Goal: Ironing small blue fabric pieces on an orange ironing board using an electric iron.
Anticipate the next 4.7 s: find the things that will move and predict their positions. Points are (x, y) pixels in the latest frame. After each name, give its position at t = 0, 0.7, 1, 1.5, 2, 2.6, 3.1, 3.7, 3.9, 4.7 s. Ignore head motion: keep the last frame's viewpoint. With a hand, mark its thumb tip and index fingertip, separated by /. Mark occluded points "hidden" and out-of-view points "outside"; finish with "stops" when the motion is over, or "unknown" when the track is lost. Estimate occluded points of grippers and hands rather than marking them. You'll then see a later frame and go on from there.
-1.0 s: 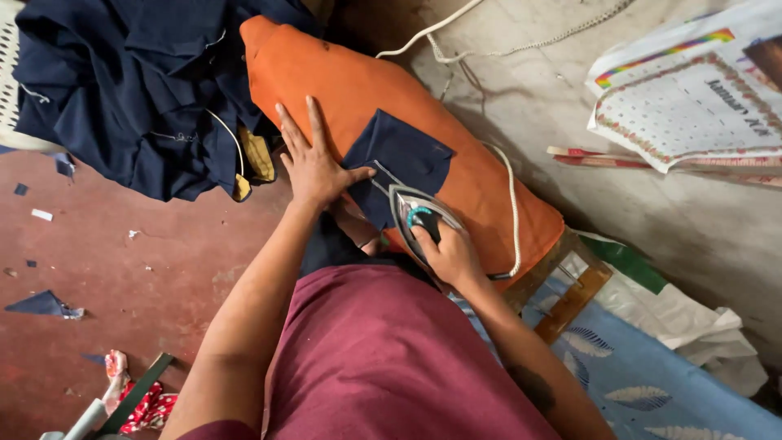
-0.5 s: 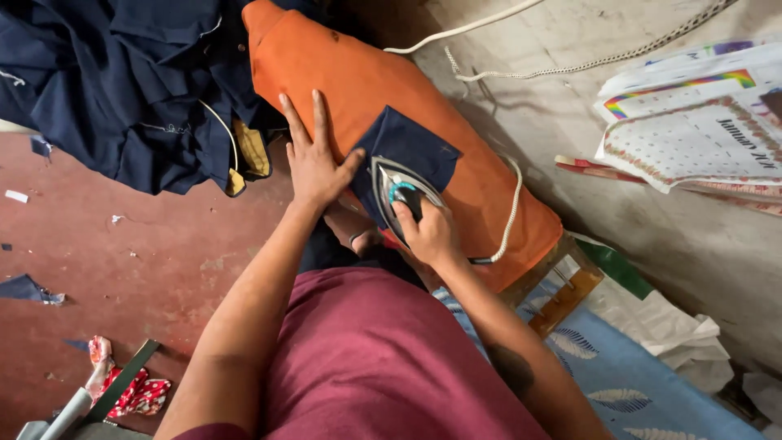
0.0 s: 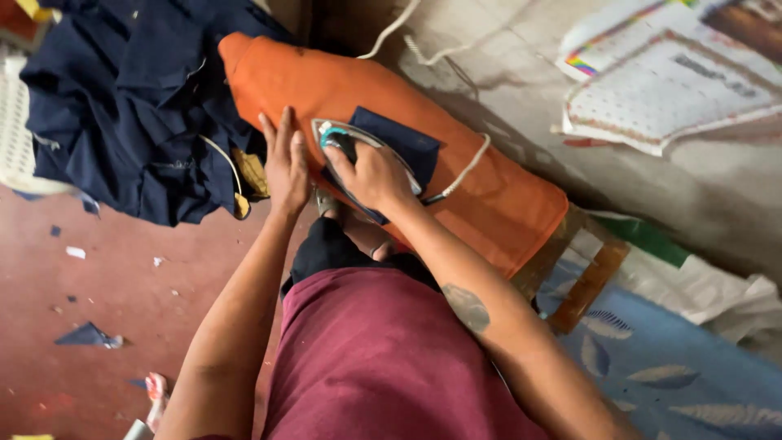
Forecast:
electric iron with teal dial: (358, 156) (409, 212) (380, 182) (357, 162) (474, 254) (475, 255) (406, 189) (361, 155) (396, 197) (404, 190)
small navy fabric piece with chalk lines: (391, 149) (391, 149) (391, 149) (391, 149) (385, 173) (387, 168) (378, 156) (368, 150) (379, 161) (378, 159)
left hand: (298, 137)/(288, 108) (354, 167)/(284, 110) (331, 143)/(285, 102) (298, 154)/(298, 143) (358, 166)/(343, 160) (358, 149)/(344, 132) (356, 173)/(349, 146) (328, 155)/(328, 140) (374, 137)/(382, 115) (352, 150)/(342, 85)
right hand: (326, 143)/(347, 154) (394, 216)/(414, 215) (363, 186)/(387, 188) (331, 155)/(355, 165) (468, 238)/(477, 251) (470, 245)/(480, 263) (399, 189)/(420, 195) (343, 153)/(366, 157) (384, 197)/(402, 201) (401, 186)/(416, 203)

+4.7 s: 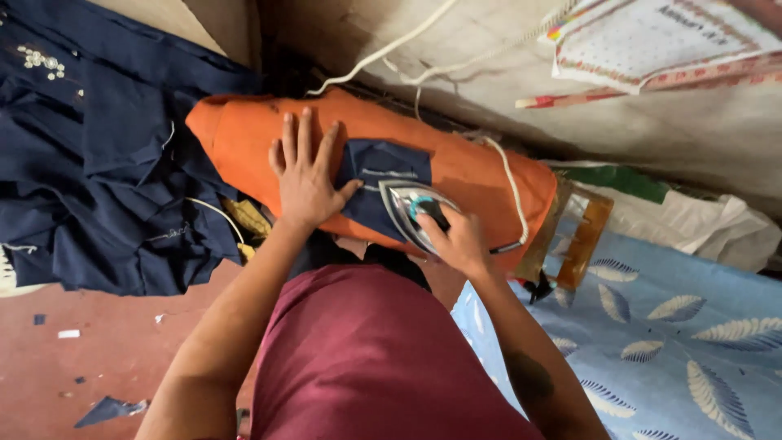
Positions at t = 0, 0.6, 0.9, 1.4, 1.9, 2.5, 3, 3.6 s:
electric iron with teal dial: (422, 214) (403, 195) (377, 176) (423, 188) (386, 179) (475, 217) (398, 189) (445, 215)
left hand: (360, 186)/(337, 125) (346, 170)/(332, 123) (310, 160)/(304, 131) (347, 207)/(347, 200) (329, 194)/(325, 184) (365, 182)/(336, 151) (341, 175)/(327, 152) (362, 184)/(331, 176)
right hand: (418, 212)/(435, 223) (393, 203)/(415, 201) (355, 182)/(378, 178) (408, 195)/(425, 191) (362, 184)/(387, 186) (466, 209)/(476, 222) (383, 193)/(406, 195) (439, 204)/(444, 208)

